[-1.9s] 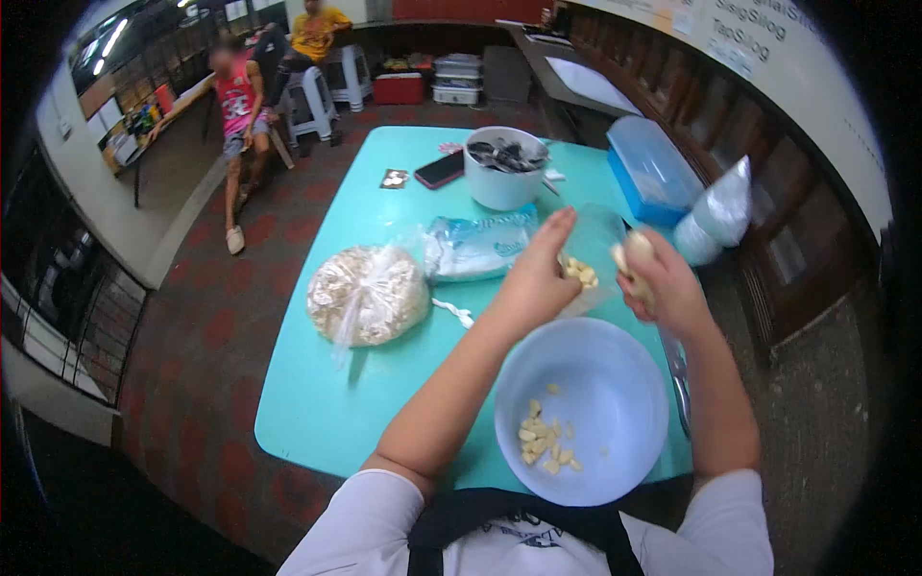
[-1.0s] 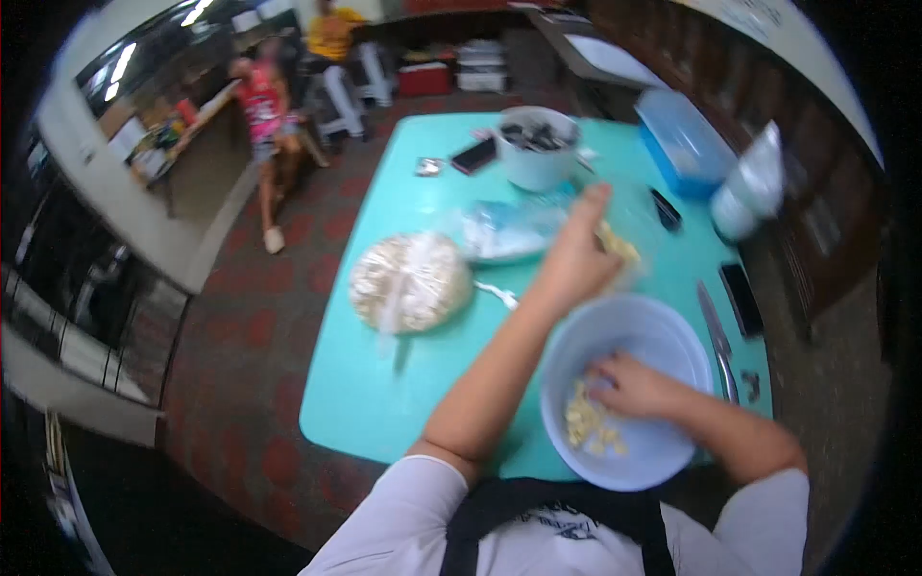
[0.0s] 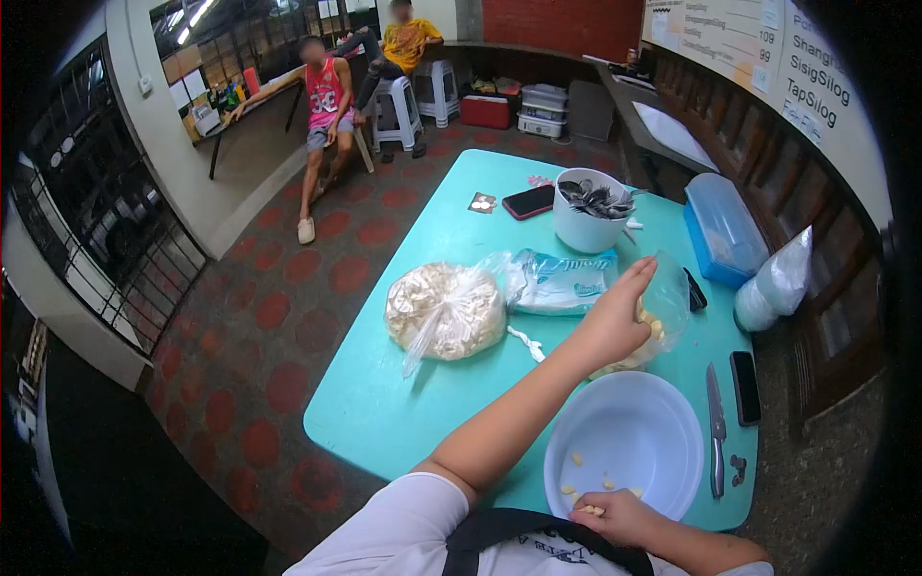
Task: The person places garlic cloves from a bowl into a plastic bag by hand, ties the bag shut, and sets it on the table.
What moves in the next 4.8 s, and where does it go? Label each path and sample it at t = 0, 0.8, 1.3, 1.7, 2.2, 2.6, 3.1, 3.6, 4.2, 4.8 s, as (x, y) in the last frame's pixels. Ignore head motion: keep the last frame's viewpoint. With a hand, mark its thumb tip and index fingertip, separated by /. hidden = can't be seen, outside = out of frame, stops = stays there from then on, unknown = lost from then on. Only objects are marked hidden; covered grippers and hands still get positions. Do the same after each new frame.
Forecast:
clear plastic bag of peeled garlic: (653, 324) (658, 335) (640, 340) (642, 341) (651, 332) (657, 329) (654, 327) (649, 326) (648, 335) (650, 342)
handful of peeled garlic cloves: (592, 510) (709, 285) hidden hidden hidden hidden hidden hidden hidden hidden
handful of peeled garlic cloves: hidden (606, 479) (606, 479) (606, 479) (592, 471) (588, 465) (579, 467) (583, 492) (589, 524) hidden
left hand: (641, 324)/(653, 260) (650, 332)/(658, 262) (632, 316)/(635, 254) (629, 314)/(640, 254) (637, 325)/(648, 260) (637, 327)/(648, 262) (632, 322)/(638, 254) (627, 318)/(635, 253) (626, 321)/(641, 256) (637, 334)/(652, 270)
right hand: (576, 517)/(576, 515) (702, 242)/(695, 261) (660, 263)/(657, 268) (657, 452)/(665, 440) (607, 493)/(600, 446) (617, 499)/(615, 445) (579, 489)/(577, 442) (572, 515)/(572, 510) (570, 528)/(580, 538) (654, 305)/(659, 306)

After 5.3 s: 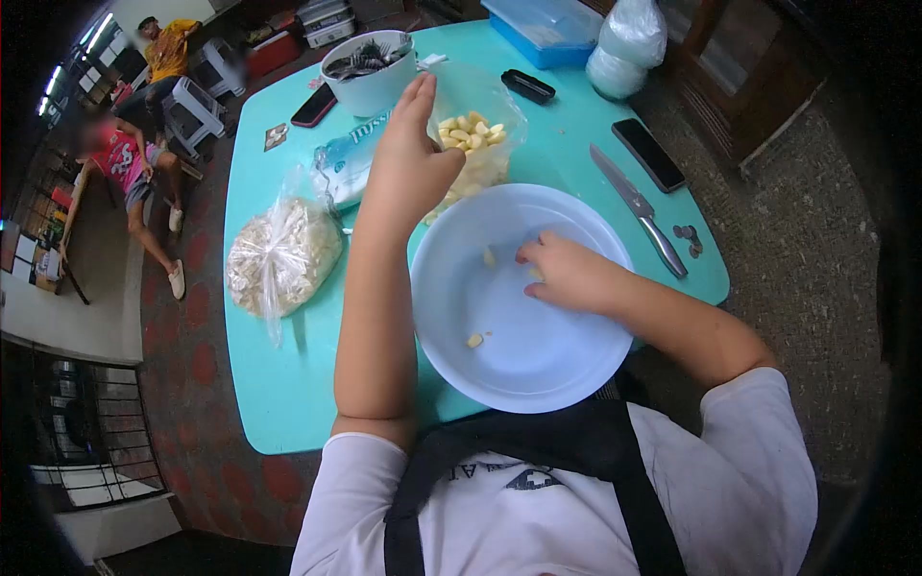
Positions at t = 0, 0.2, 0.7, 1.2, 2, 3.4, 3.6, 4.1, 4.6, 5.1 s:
light blue plastic bowl: (521, 297) (521, 297) (521, 297) (521, 297) (525, 305) (565, 146) stops
clear plastic bag of peeled garlic: (474, 148) (473, 148) (466, 139) (464, 145) (471, 149) (483, 284) (474, 282) (463, 288) (484, 329) (479, 348)
left hand: (451, 152)/(428, 83) (444, 151)/(425, 73) (435, 151)/(414, 75) (428, 150)/(409, 74) (477, 176)/(430, 80) (490, 380)/(497, 381) (492, 366)/(492, 368) (459, 333)/(433, 269) (410, 353)/(406, 355) (419, 355)/(404, 368)
right hand: (534, 290)/(523, 263) (504, 307)/(486, 281) (500, 400)/(497, 388) (576, 391)/(556, 391) (639, 337)/(611, 337) (597, 248)/(585, 189) (509, 297)/(499, 240) (504, 307)/(483, 258) (546, 255)/(550, 259) (543, 224)/(539, 249)

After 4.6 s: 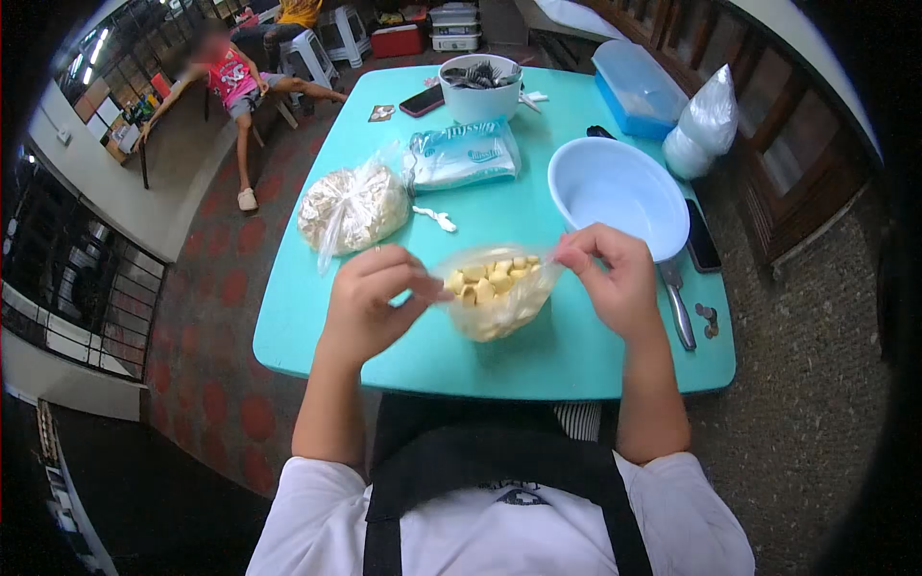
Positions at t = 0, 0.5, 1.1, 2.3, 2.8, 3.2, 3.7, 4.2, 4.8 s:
clear plastic bag of peeled garlic: (497, 291) (488, 302) (472, 319) (515, 321) (515, 327) (506, 345) (510, 333) (523, 348) (517, 301)
left hand: (433, 292)/(431, 287) (441, 286)/(426, 289) (452, 322)/(442, 226) (515, 304)/(548, 286) (525, 294)/(535, 269) (571, 306)/(576, 280) (526, 365)/(519, 236) (550, 343)/(549, 302) (514, 236)/(526, 258)
right hand: (562, 250)/(566, 259) (567, 229)/(559, 248) (479, 303)/(477, 301) (605, 234)/(612, 240) (506, 344)/(526, 255) (502, 324)/(511, 268) (514, 307)/(518, 279) (515, 293)/(507, 280) (589, 267)/(587, 282)

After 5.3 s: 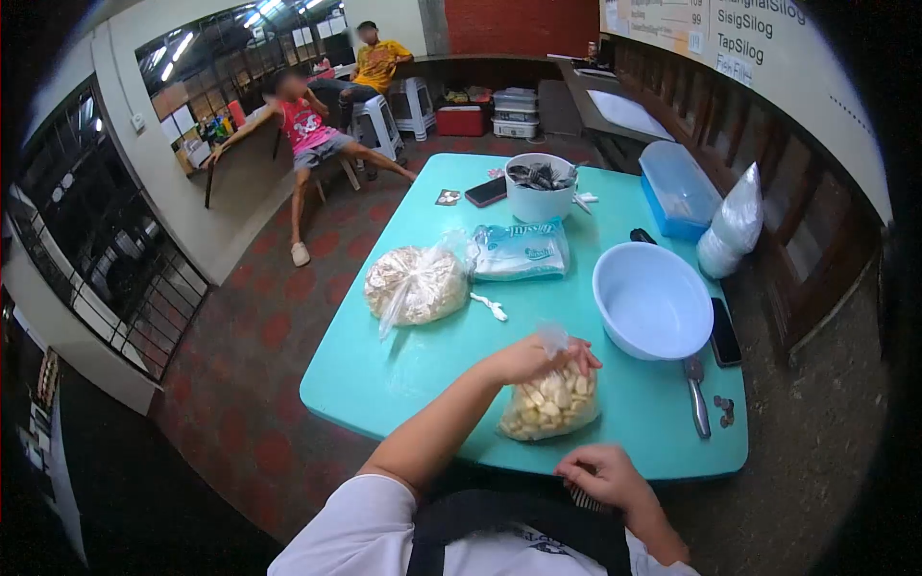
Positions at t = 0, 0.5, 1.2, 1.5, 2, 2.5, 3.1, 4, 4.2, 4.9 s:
clear plastic bag of peeled garlic: (552, 396) (537, 418) (542, 432) (542, 441) (546, 440) (555, 441) (603, 509) (579, 307) (568, 301) (574, 316)
left hand: (583, 347)/(583, 377) (586, 368)/(600, 373) (585, 407)/(589, 405) (582, 441)/(597, 424) (583, 441)/(594, 429) (579, 441)/(587, 436) (635, 498)/(645, 490) (530, 272)/(528, 287) (524, 277)/(519, 291) (536, 294)/(531, 300)
right hand: (563, 474)/(560, 473) (564, 416)/(525, 398) (594, 402)/(558, 376) (609, 421)/(604, 407) (626, 427)/(629, 418) (621, 445)/(628, 439) (686, 456)/(689, 442) (508, 283)/(485, 277) (507, 281)/(481, 273) (522, 309)/(497, 300)

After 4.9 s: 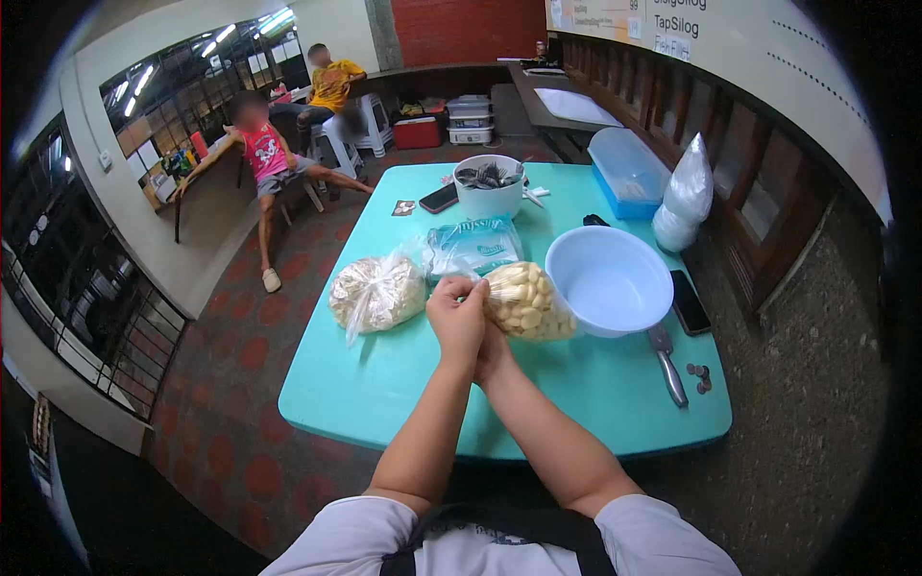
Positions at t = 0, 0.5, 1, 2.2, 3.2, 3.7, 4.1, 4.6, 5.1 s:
clear plastic bag of peeled garlic: (524, 301) (493, 355) (502, 414) (497, 426) (517, 427) (518, 412) (481, 389) (489, 403) (502, 395)
left hand: (484, 284)/(481, 290) (485, 316)/(487, 312) (518, 384)/(527, 383) (535, 417)/(548, 409) (526, 406)/(551, 373) (523, 390)/(527, 362) (535, 401)/(546, 386) (500, 425)/(480, 335) (513, 431)/(503, 358)
right hand: (473, 301)/(448, 295) (509, 400)/(489, 370) (527, 401)/(509, 371) (549, 400)/(547, 387) (526, 415)/(551, 359) (486, 442)/(513, 355) (480, 406)/(488, 360) (493, 392)/(485, 370) (504, 386)/(497, 360)

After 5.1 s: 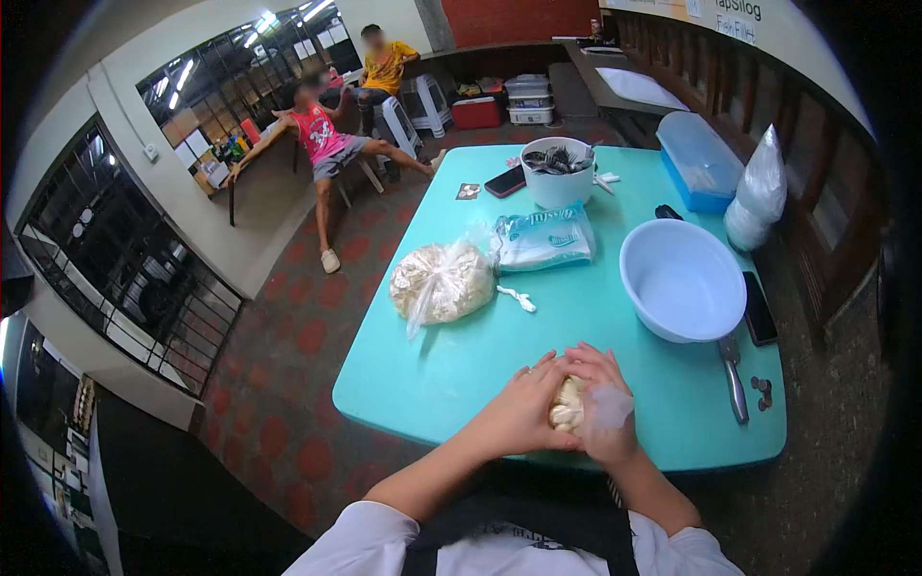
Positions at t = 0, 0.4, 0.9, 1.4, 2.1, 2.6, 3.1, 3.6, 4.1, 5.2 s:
clear plastic bag of peeled garlic: (571, 408) (576, 403) (573, 414) (564, 406) (569, 443) (586, 437) (585, 448) (582, 433) (585, 434) (602, 303)
left hand: (577, 445)/(575, 366) (583, 432)/(586, 359) (603, 430)/(620, 389) (598, 436)/(614, 399) (597, 440)/(604, 423) (595, 428)/(603, 426) (595, 415)/(613, 403) (590, 421)/(606, 414) (580, 439)/(599, 429) (541, 278)/(546, 280)
right hand: (575, 399)/(570, 370) (587, 384)/(575, 373) (576, 384)/(553, 390) (582, 400)/(561, 422) (610, 398)/(593, 389) (595, 463)/(595, 463) (590, 440)/(580, 402) (630, 430)/(632, 423) (647, 431)/(637, 421) (550, 292)/(531, 280)

